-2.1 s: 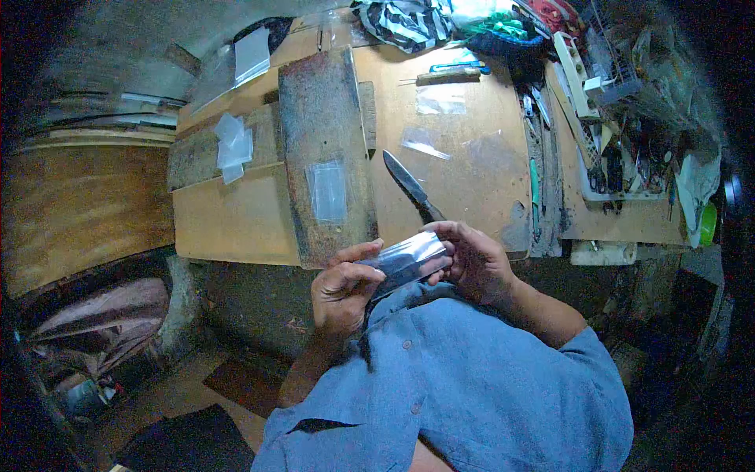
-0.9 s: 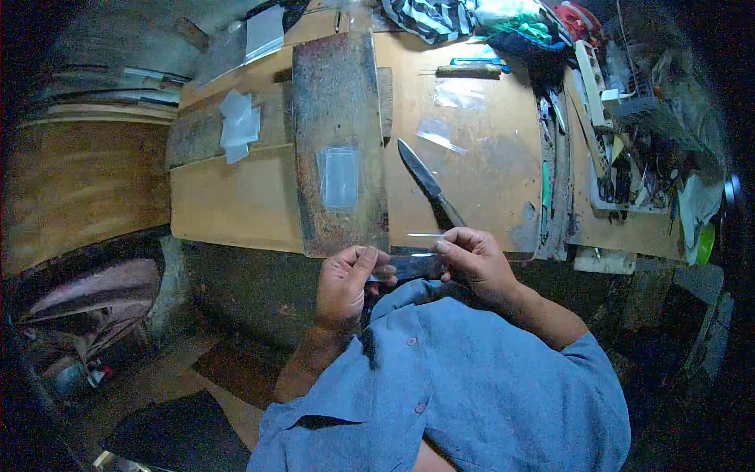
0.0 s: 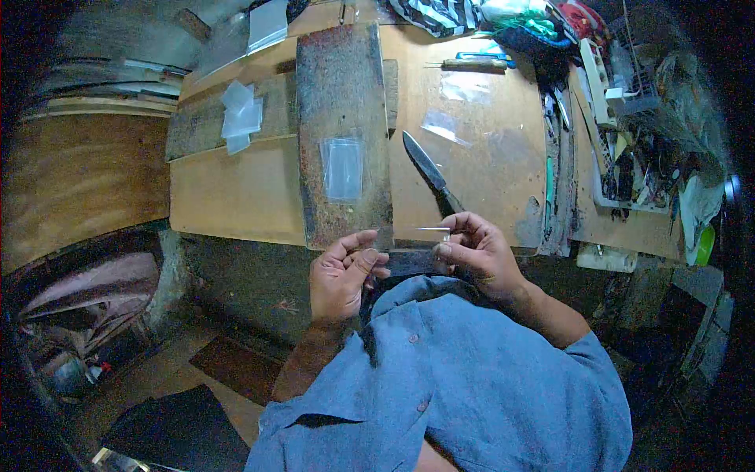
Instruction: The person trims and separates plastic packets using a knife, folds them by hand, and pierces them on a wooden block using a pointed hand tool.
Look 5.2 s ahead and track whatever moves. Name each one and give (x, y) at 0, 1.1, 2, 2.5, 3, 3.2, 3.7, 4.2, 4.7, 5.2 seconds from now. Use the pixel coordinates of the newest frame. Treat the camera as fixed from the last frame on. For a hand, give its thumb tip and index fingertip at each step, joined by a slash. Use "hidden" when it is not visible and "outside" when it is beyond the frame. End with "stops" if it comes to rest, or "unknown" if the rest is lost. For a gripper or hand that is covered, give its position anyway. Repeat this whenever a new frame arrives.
large knife with dark handle: (435, 179) (435, 179) (435, 179) (441, 187) (450, 251) (454, 250) (453, 253) (452, 271) (474, 226) (460, 173)
clear plastic packet: (410, 249) (417, 255) (396, 239) (367, 232) (358, 228) (359, 226) (369, 244) (387, 268) (377, 253) (423, 258)
left hand: (372, 248)/(372, 236) (401, 264)/(402, 262) (396, 254)/(401, 258) (374, 243)/(377, 248) (354, 234)/(361, 238) (359, 235)/(364, 239) (383, 253)/(388, 261) (401, 281)/(401, 287) (389, 261)/(395, 268) (417, 254)/(419, 262)
right hand: (444, 247)/(443, 229) (437, 244)/(437, 212) (435, 237)/(437, 220) (456, 222)/(465, 200) (513, 285)/(504, 248) (514, 280)/(507, 249) (511, 281)/(499, 249) (516, 292)/(500, 259) (515, 274)/(507, 241) (443, 255)/(448, 222)

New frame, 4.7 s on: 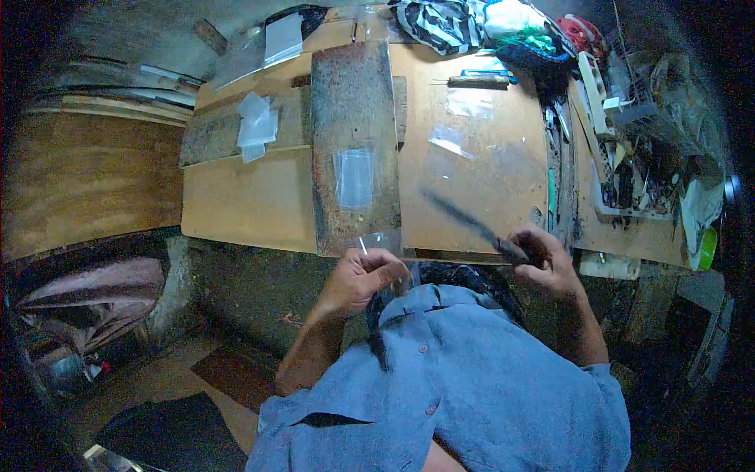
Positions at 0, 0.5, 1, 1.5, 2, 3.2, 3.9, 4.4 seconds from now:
large knife with dark handle: (478, 229) (462, 179) (466, 222) (454, 249) (456, 256) (443, 188) (479, 175) (483, 171)
clear plastic packet: (387, 254) (430, 259) (384, 221) (377, 217) (387, 241) (409, 230) (411, 256) (405, 247)
left hand: (398, 261)/(403, 269) (424, 255)/(426, 263) (371, 223)/(383, 233) (365, 227)/(371, 231) (399, 263)/(399, 263) (418, 244)/(420, 241) (379, 243)/(385, 243) (364, 237)/(378, 239)
right hand: (518, 275)/(510, 244) (449, 256)/(453, 225) (497, 268)/(497, 246) (507, 280)/(502, 255) (499, 283)/(496, 255) (428, 271)/(427, 233) (438, 240)/(457, 225) (436, 233)/(457, 216)

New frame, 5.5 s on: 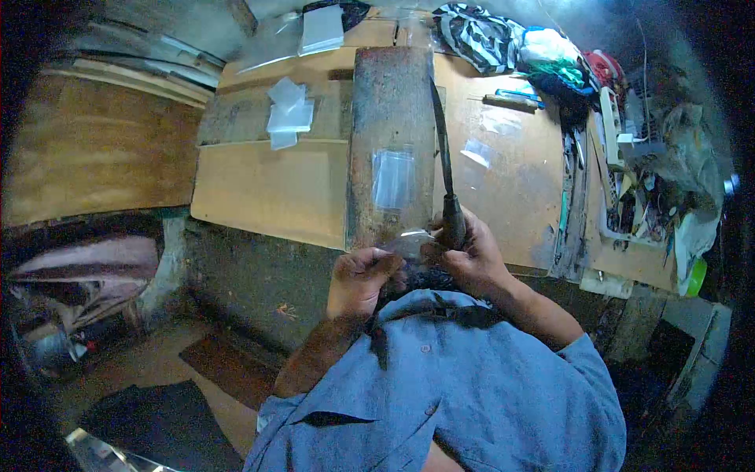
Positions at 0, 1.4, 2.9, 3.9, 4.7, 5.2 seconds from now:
large knife with dark handle: (447, 177) (404, 221) (419, 156) (505, 168) (491, 137) (476, 184)
clear plastic packet: (410, 244) (377, 218) (390, 181) stops
clear plastic packet: (475, 151) (475, 151) (475, 151) (475, 151) (473, 152) (459, 220)
left hand: (399, 259)/(399, 264) (366, 234)/(368, 235) (356, 196)/(357, 188) (398, 234)/(397, 219) (404, 243)/(403, 229) (449, 232)/(448, 215)
right hand: (437, 251)/(435, 225) (427, 265)/(433, 247) (404, 196)/(417, 188) (489, 191)/(500, 191) (487, 165)/(493, 166) (473, 228)/(475, 224)

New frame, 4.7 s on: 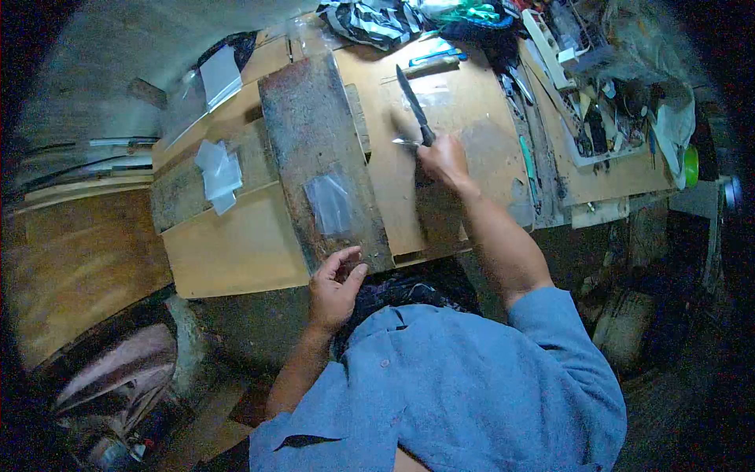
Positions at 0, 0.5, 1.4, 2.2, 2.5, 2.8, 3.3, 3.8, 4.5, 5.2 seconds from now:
large knife with dark handle: (419, 114) (410, 180) (397, 201) (413, 195) (422, 198) (431, 195) (446, 198) (483, 206) (483, 185) (425, 212)
clear plastic packet: (407, 137) (407, 223) (356, 262) (356, 260) (362, 265) (370, 267) (380, 268) (401, 277) (416, 262) (383, 267)
left hand: (362, 265)/(357, 251) (395, 245)/(391, 226) (325, 250)/(332, 251) (322, 256)/(332, 263) (320, 260)/(331, 264) (323, 262)/(334, 267) (334, 267)/(341, 269) (357, 275)/(361, 277) (404, 267)/(406, 268) (359, 252)/(359, 249)
right hand: (425, 145)/(433, 143) (423, 228)/(424, 221) (373, 262)/(383, 242) (378, 257)/(386, 228) (390, 259)/(396, 230) (400, 258)/(405, 228) (410, 256)/(419, 224) (440, 262)/(450, 228) (449, 242)/(451, 216) (397, 270)/(409, 243)

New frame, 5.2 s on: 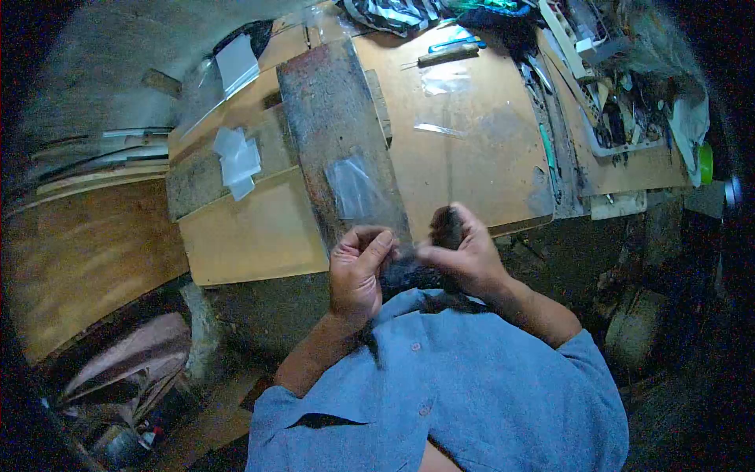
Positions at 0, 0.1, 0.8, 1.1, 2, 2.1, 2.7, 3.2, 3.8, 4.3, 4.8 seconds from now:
large knife with dark handle: (449, 195) (468, 183) (460, 181) (463, 179) (458, 174) (463, 170) (457, 171) (496, 187) (534, 194) (509, 152) (478, 154)
clear plastic packet: (406, 250) (406, 251) (398, 251) (398, 251) (394, 243) (396, 243) (391, 247) (416, 251) (455, 244) (461, 246) (441, 263)
left hand: (383, 235)/(382, 231) (382, 240)/(382, 237) (354, 246)/(365, 253) (357, 252)/(366, 258) (358, 244)/(365, 251) (362, 246)/(367, 254) (353, 244)/(361, 251) (373, 236)/(379, 245) (412, 231)/(417, 242) (442, 284)/(440, 287) (430, 261)/(434, 269)
right hand: (421, 253)/(433, 226) (426, 245)/(441, 219) (428, 238)/(442, 209) (429, 232)/(442, 207) (428, 230)/(440, 204) (429, 224)/(441, 199) (424, 226)/(437, 199) (455, 242)/(468, 212) (495, 241)/(504, 215) (483, 206)/(488, 179) (453, 203)/(462, 183)

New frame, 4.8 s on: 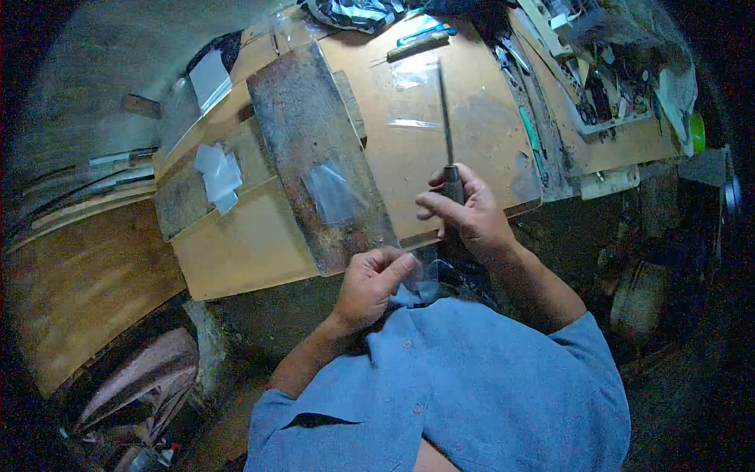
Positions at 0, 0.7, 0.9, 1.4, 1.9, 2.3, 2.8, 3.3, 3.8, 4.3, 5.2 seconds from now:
large knife with dark handle: (448, 147) (455, 174) (447, 177) (442, 178) (452, 172) (458, 173) (408, 178) (438, 173) (432, 200) (427, 250) (395, 199)
clear plastic packet: (421, 262) (399, 254) (388, 251) (382, 251) (388, 249) (392, 249) (388, 247) (393, 245) (359, 228) (356, 232) (372, 255)
left hand: (409, 261)/(415, 269) (362, 249)/(369, 253) (352, 244)/(363, 251) (342, 240)/(357, 253) (348, 248)/(355, 257) (350, 247)/(358, 257) (379, 258)/(375, 259) (383, 237)/(392, 241) (350, 229)/(358, 240) (352, 233)/(357, 241) (364, 239)/(370, 241)
right hand: (426, 202)/(434, 178) (426, 230)/(438, 204) (423, 235)/(433, 209) (415, 238)/(427, 208) (423, 231)/(435, 203) (428, 231)/(439, 202) (405, 249)/(407, 209) (402, 235)/(417, 213) (450, 244)/(451, 223) (457, 285)/(465, 265) (389, 268)/(393, 237)

